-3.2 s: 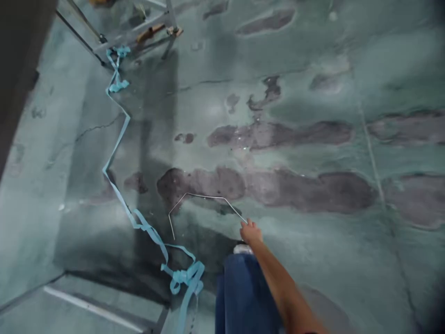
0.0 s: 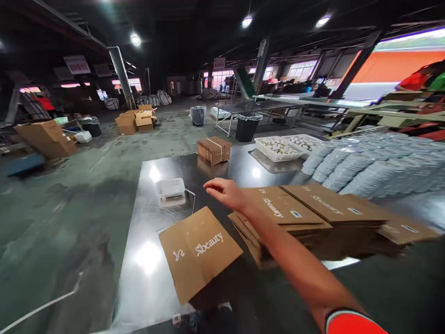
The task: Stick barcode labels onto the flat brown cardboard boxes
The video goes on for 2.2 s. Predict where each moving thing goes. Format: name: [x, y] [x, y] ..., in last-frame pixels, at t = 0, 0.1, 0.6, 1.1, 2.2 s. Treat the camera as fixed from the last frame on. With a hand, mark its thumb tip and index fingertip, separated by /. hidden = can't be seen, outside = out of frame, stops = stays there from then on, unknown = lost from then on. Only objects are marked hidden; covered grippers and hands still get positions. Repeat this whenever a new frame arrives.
thin bent white packing strap: [193, 204] [193, 204] [189, 216] [178, 190] [156, 168]
right hand: [207, 190]/[202, 190] [209, 183]/[205, 184] [198, 209]/[196, 210] [186, 188]/[188, 191] [170, 170]/[166, 180]

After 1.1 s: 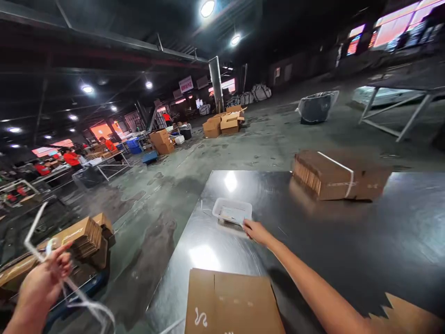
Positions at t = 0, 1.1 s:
thin bent white packing strap: [233, 223] [190, 201]
right hand: [243, 228]/[244, 232] [193, 215]/[195, 221]

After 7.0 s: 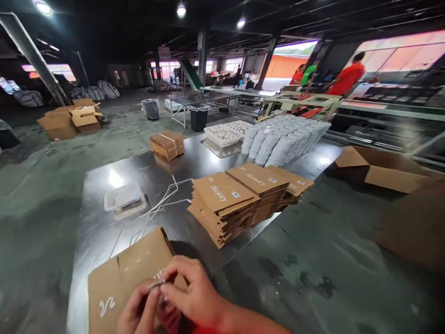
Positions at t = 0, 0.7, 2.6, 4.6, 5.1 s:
flat brown Sbeauty box: [132, 283] [132, 283] [137, 279] [185, 245] [186, 244]
sheet of barcode labels: [165, 308] [163, 302] hidden hidden [123, 331]
small white barcode label: hidden [162, 265] [156, 246] [197, 257] [196, 255]
left hand: [163, 287]/[161, 288] [157, 289]/[163, 307] unknown
right hand: [163, 286]/[164, 286] [165, 258]/[167, 264] [163, 259]/[166, 249] [191, 262]/[196, 262] [120, 326]/[123, 317]

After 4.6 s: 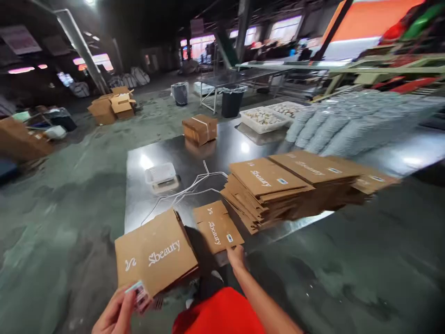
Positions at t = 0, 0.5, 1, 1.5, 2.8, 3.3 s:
flat brown Sbeauty box: [156, 253] [156, 253] [156, 253] [156, 253] [157, 256] [154, 243]
sheet of barcode labels: hidden [179, 274] [169, 277] [172, 274] [142, 283] hidden
small white barcode label: hidden [174, 267] [165, 268] [169, 226] [169, 228] [186, 215]
right hand: [223, 242]/[229, 242] [178, 269]/[177, 264] [168, 268]/[171, 274] [173, 222]/[175, 225] [182, 226]/[182, 219] [187, 223]/[189, 208]

